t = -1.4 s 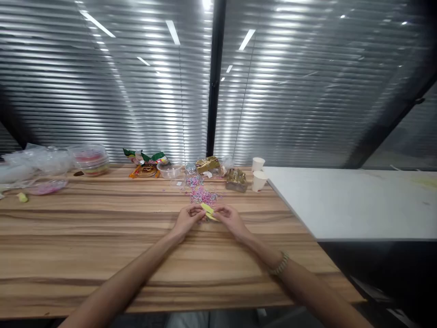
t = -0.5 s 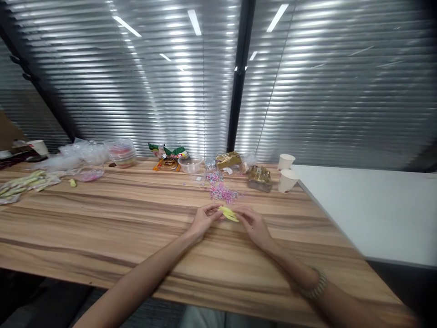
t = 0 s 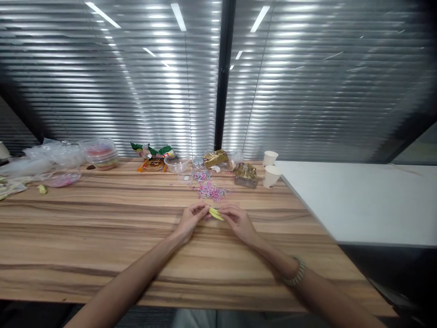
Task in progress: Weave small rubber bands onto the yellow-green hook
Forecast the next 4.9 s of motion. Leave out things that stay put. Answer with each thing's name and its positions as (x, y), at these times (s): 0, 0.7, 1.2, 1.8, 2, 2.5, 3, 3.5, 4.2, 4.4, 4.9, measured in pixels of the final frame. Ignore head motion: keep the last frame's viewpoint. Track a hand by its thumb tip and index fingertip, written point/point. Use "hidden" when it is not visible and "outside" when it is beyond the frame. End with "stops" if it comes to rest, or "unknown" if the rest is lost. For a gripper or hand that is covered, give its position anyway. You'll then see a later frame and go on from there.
yellow-green hook: (216, 216) (218, 213) (227, 204) (228, 207) (228, 207) (224, 215) (226, 213) (229, 211) (217, 213) (215, 217) (218, 212)
yellow-green mini loom: (214, 211) (218, 210) (228, 203) (229, 205) (229, 206) (225, 214) (227, 211) (230, 210) (218, 211) (216, 215) (219, 210)
small woven rubber band chain: (208, 217) (212, 215) (214, 215) (213, 215) (213, 214) (215, 221) (216, 221) (221, 224) (214, 221) stops
left hand: (211, 208)/(211, 207) (208, 208)/(209, 206) (201, 206)/(206, 201) (197, 207)/(199, 208) (197, 204)/(199, 207) (216, 217)/(218, 214) (219, 217)/(217, 213) (221, 227)/(222, 228) (213, 217)/(214, 209) (214, 220)/(216, 211) (218, 217)/(220, 222)
right hand: (223, 214)/(218, 214) (224, 216)/(218, 217) (231, 208)/(227, 213) (226, 210)/(227, 209) (225, 212)/(225, 209) (217, 218)/(215, 215) (222, 213)/(221, 215) (224, 212)/(222, 215) (222, 217)/(214, 213) (221, 219)/(213, 218) (224, 214)/(219, 219)

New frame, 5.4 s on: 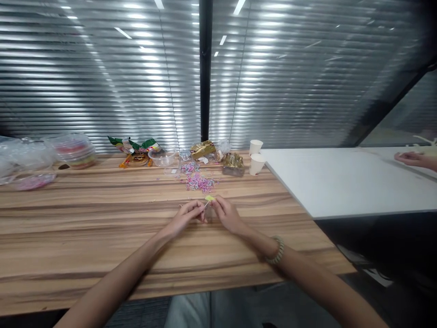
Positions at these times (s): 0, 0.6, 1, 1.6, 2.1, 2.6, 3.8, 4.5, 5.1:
yellow-green hook: (209, 200) (202, 214) (207, 208) (213, 208) (219, 208) (214, 207) (213, 200) (202, 211) (209, 200)
yellow-green mini loom: (210, 198) hidden hidden (217, 195) (218, 195) (215, 204) (212, 197) (202, 209) (210, 197)
small woven rubber band chain: (206, 215) hidden hidden hidden (201, 207) (205, 208) (203, 207) (204, 217) (206, 212)
left hand: (207, 210)/(206, 217) (201, 201)/(204, 206) (204, 205)/(204, 204) (209, 213)/(211, 211) (180, 206)/(182, 206) (205, 209)/(205, 212) (199, 202)/(201, 203) (207, 217)/(210, 204) (203, 208)/(206, 212)
right hand: (213, 202)/(211, 209) (209, 214)/(207, 217) (210, 211)/(204, 212) (215, 199)/(214, 203) (216, 196)/(215, 203) (205, 214)/(207, 212) (215, 201)/(211, 210) (205, 212)/(209, 224) (213, 201)/(212, 208)

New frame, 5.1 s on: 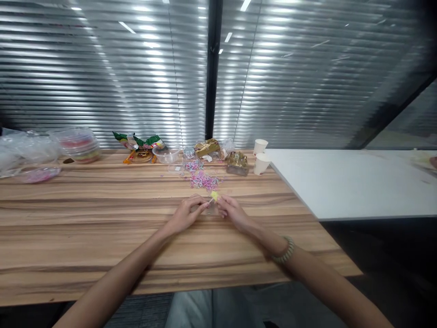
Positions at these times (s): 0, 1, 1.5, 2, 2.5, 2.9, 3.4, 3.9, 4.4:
yellow-green hook: (214, 198) (207, 210) (209, 206) (210, 199) (206, 201) (209, 204) stops
yellow-green mini loom: (214, 194) (210, 201) (208, 204) (209, 198) (206, 199) (208, 203) stops
left hand: (208, 205)/(211, 210) (208, 203)/(209, 209) (202, 196)/(204, 195) (202, 197)/(201, 195) (209, 205)/(206, 197) (208, 208)/(208, 201) stops
right hand: (218, 198)/(217, 205) (212, 216)/(207, 217) (213, 209)/(212, 218) (214, 205)/(211, 194) (216, 201)/(213, 200) (213, 208)/(208, 201) stops

